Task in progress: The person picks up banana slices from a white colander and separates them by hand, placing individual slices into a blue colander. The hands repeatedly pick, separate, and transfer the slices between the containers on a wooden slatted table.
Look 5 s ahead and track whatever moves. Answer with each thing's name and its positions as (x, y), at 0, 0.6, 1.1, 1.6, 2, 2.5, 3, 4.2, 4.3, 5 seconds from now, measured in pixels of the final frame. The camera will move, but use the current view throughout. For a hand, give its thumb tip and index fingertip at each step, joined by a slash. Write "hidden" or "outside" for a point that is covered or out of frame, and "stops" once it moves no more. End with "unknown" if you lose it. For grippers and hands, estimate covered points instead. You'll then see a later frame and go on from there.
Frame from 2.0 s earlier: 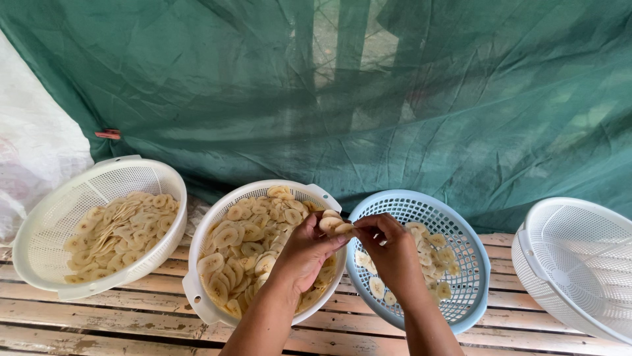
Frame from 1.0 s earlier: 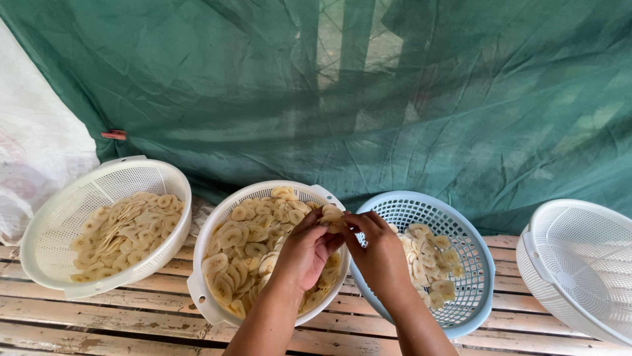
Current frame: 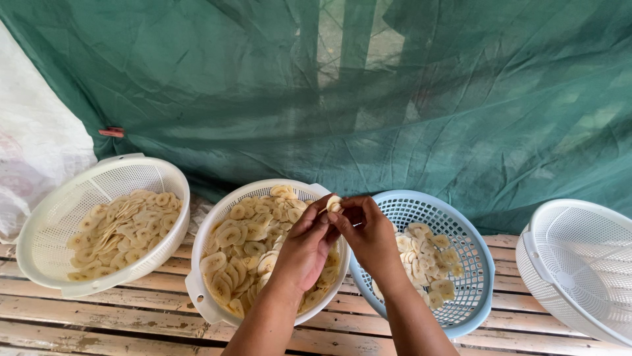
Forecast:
small bunch of banana slices: (334, 205) (335, 212) (337, 216) (332, 219) (326, 215) (335, 216) (339, 216) (334, 213) (333, 213) (329, 212)
left hand: (325, 216)/(334, 199) (327, 215)/(339, 204) (336, 222)/(335, 208) (339, 226)/(336, 207) (330, 218)/(336, 213) (323, 222)/(339, 209) (335, 228)/(343, 212) (331, 227)/(339, 209) (327, 219)/(339, 210) (321, 220)/(327, 215)
right hand: (333, 215)/(342, 205) (377, 216)/(374, 205) (387, 218)/(388, 209) (377, 227)/(378, 213) (369, 222)/(365, 212) (381, 231)/(383, 217) (348, 229)/(342, 212) (397, 219)/(398, 211) (399, 222)/(402, 216) (366, 225)/(367, 215)

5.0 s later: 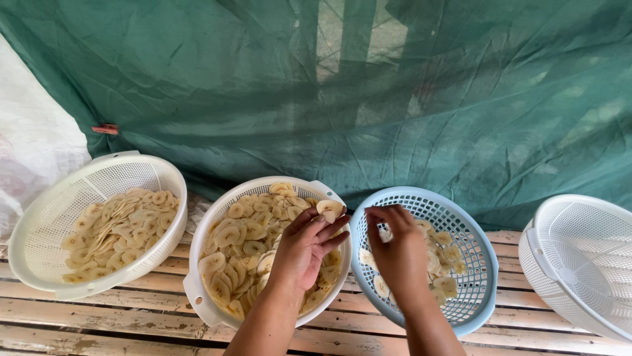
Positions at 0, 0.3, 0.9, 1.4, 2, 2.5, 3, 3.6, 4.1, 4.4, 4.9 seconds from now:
small bunch of banana slices: (329, 210) (331, 209) (333, 212) (343, 219) hidden hidden hidden hidden hidden hidden hidden
large bunch of banana slices: hidden hidden hidden hidden hidden hidden hidden (289, 195) (304, 199) (310, 204) (321, 209)
left hand: (321, 217)/(327, 213) (322, 217)/(330, 210) (322, 213)/(331, 211) (335, 217)/(339, 215) (309, 228)/(316, 211) (313, 245)/(326, 240) (321, 247)/(323, 246) (279, 185)/(289, 182) (290, 195)/(296, 188) (303, 210)/(309, 196) (327, 219)/(321, 196)
right hand: (367, 222)/(368, 212) (366, 223)/(367, 209) (394, 209)/(397, 207) (403, 215)/(408, 207) (417, 219)/(411, 210) (417, 223)/(412, 215) (416, 222)/(411, 215) (374, 224)/(372, 211) (341, 221)/(337, 208) (339, 212)/(336, 198) (345, 207)/(339, 203)

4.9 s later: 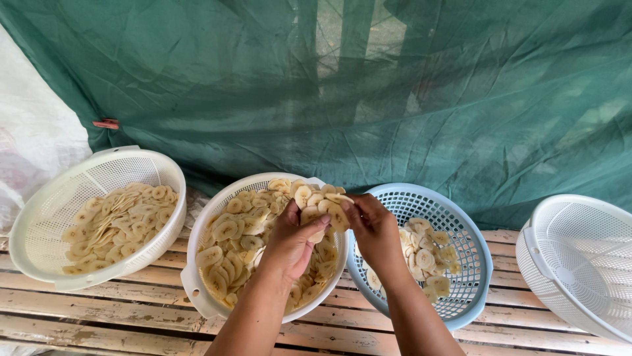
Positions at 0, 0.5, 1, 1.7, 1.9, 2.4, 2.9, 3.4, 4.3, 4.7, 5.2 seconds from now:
large bunch of banana slices: (320, 207) (316, 205) (316, 206) (315, 205) (309, 203) (317, 206) (323, 209) (333, 216) (315, 208) stops
left hand: (326, 216)/(320, 194) (318, 213)/(311, 191) (319, 215)/(314, 196) (318, 213)/(311, 193) (313, 209)/(304, 190) (321, 212)/(315, 191) (326, 215)/(326, 194) (332, 223)/(334, 206) (322, 214)/(312, 192) stops
right hand: (343, 205)/(338, 201) (426, 197)/(428, 193) (341, 221)/(343, 202) (355, 224)/(349, 210) (398, 216)/(395, 209) (343, 223)/(344, 209) (389, 201)/(384, 190) (336, 191)/(332, 190) (386, 183)/(379, 182) (367, 202)/(368, 190) (356, 209)/(353, 196)

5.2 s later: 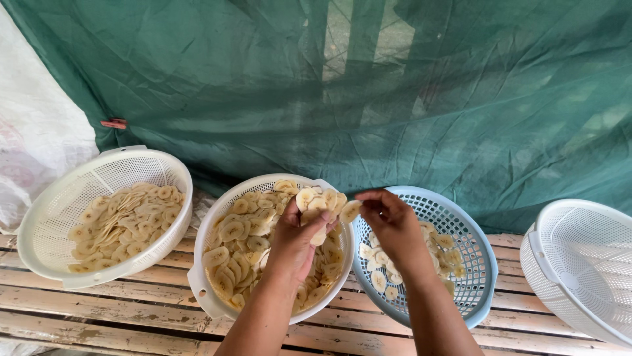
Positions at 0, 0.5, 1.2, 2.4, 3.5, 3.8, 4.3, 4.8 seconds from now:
large bunch of banana slices: (319, 209) (331, 211) (330, 209) (339, 215) (339, 218) (342, 222) (339, 232) (350, 235)
left hand: (328, 213)/(321, 193) (301, 199)/(326, 197) (312, 211)/(322, 193) (328, 215)/(337, 197) (335, 223)/(341, 205) (328, 214)/(337, 203) (340, 228)/(348, 214) (343, 232)/(352, 217)
right hand: (362, 211)/(359, 197) (339, 237)/(331, 218) (390, 199)/(382, 184) (395, 199)/(398, 193) (376, 203)/(381, 197) (406, 214)/(402, 195) (348, 226)/(344, 205) (398, 203)/(391, 193)

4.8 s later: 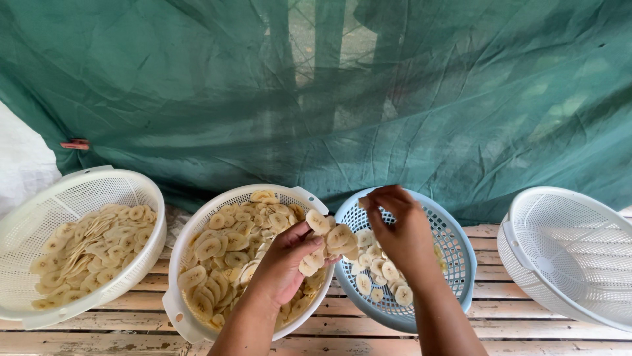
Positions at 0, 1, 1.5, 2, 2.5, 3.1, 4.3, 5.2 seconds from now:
large bunch of banana slices: (327, 240) (319, 230) (317, 229) (321, 235) (317, 234) (312, 227) (311, 222) (314, 217)
left hand: (319, 239)/(328, 223) (323, 240)/(318, 210) (318, 237)/(315, 211) (318, 233)/(320, 217) (313, 227)/(315, 215) (287, 218)/(303, 207) (281, 222)/(300, 201) (299, 229)/(300, 202)
right hand: (370, 205)/(363, 196) (341, 216)/(343, 200) (362, 209)/(358, 201) (333, 218)/(330, 209) (369, 203)/(372, 193) (385, 195)/(383, 195) (357, 224)/(356, 208) (339, 224)/(339, 209)

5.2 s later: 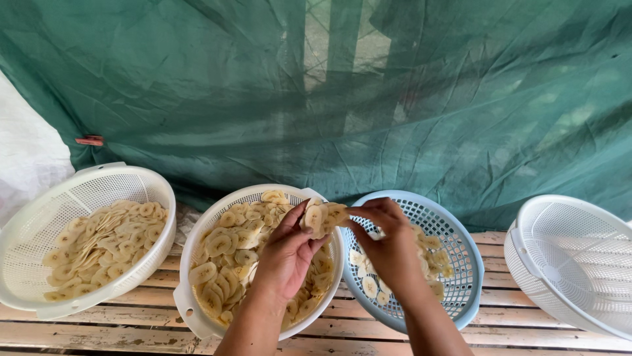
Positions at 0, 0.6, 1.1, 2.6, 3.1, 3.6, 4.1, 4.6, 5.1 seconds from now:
large bunch of banana slices: (324, 218) (317, 215) (317, 219) (332, 227) (328, 232) (325, 222) (314, 215) (312, 217) (306, 214)
left hand: (309, 229)/(310, 203) (316, 231)/(316, 204) (315, 235)/(316, 206) (321, 231)/(322, 210) (324, 239)/(326, 216) (310, 230)/(311, 209) (288, 220)/(296, 200) (285, 216)/(297, 199) (284, 212)/(290, 205)
right hand: (349, 226)/(349, 210) (317, 228)/(323, 217) (324, 226)/(327, 218) (371, 193)/(375, 187) (330, 218)/(330, 210) (387, 204)/(393, 198) (310, 236)/(316, 220) (306, 236)/(310, 226) (309, 223)/(312, 216)

